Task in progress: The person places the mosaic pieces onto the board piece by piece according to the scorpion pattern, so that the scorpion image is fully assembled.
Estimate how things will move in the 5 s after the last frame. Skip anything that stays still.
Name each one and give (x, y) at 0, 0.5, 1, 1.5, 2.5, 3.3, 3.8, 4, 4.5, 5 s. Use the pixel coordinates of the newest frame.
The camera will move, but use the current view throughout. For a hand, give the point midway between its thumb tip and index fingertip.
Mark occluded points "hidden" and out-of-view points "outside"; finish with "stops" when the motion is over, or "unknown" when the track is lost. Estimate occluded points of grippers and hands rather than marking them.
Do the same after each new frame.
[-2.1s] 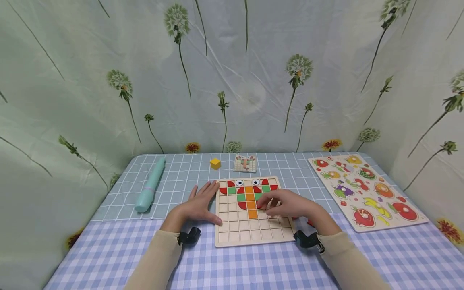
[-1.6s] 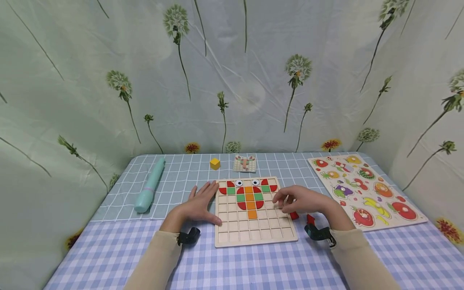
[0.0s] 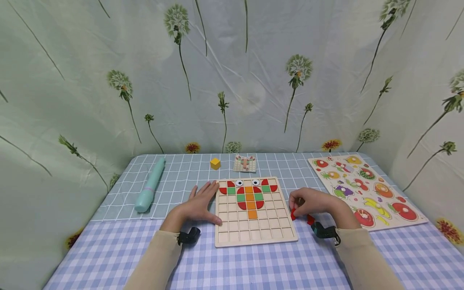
red quarter-circle mosaic piece: (293, 215) (291, 211) (284, 209) (278, 210) (262, 215) (255, 221) stops
right hand: (292, 214) (289, 211) (280, 209) (273, 208) (259, 215) (251, 221) (251, 225) (251, 226) (253, 219) (279, 204)

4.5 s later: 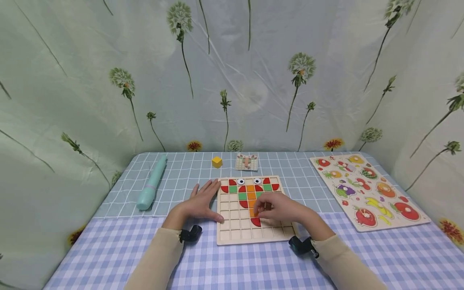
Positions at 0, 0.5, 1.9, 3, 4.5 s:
red triangle mosaic piece: (313, 218) (313, 218) (310, 216) (300, 206) (277, 208)
right hand: (255, 217) (281, 203) (307, 220) (297, 209) (273, 210)

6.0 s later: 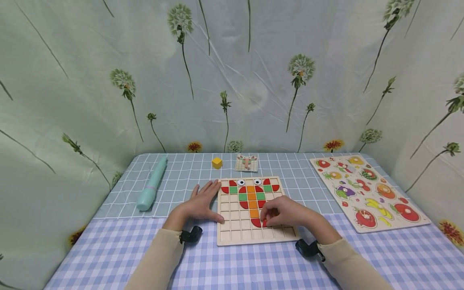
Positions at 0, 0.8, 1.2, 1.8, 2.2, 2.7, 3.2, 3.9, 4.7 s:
red triangle mosaic piece: hidden hidden hidden hidden hidden (306, 219) (302, 216) (296, 214) (286, 218)
right hand: (262, 225) (264, 224) (266, 222) (284, 215) (294, 217) (305, 221) (301, 218) (294, 215) (283, 218)

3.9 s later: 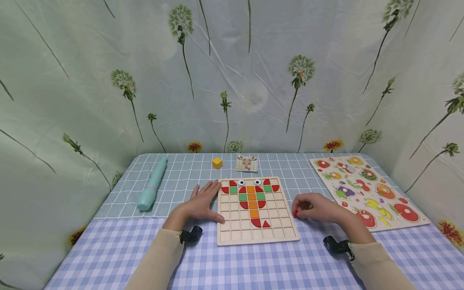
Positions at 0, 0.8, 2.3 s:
red triangle mosaic piece: (296, 213) (285, 218) (269, 231)
right hand: (294, 215) (283, 218) (268, 231)

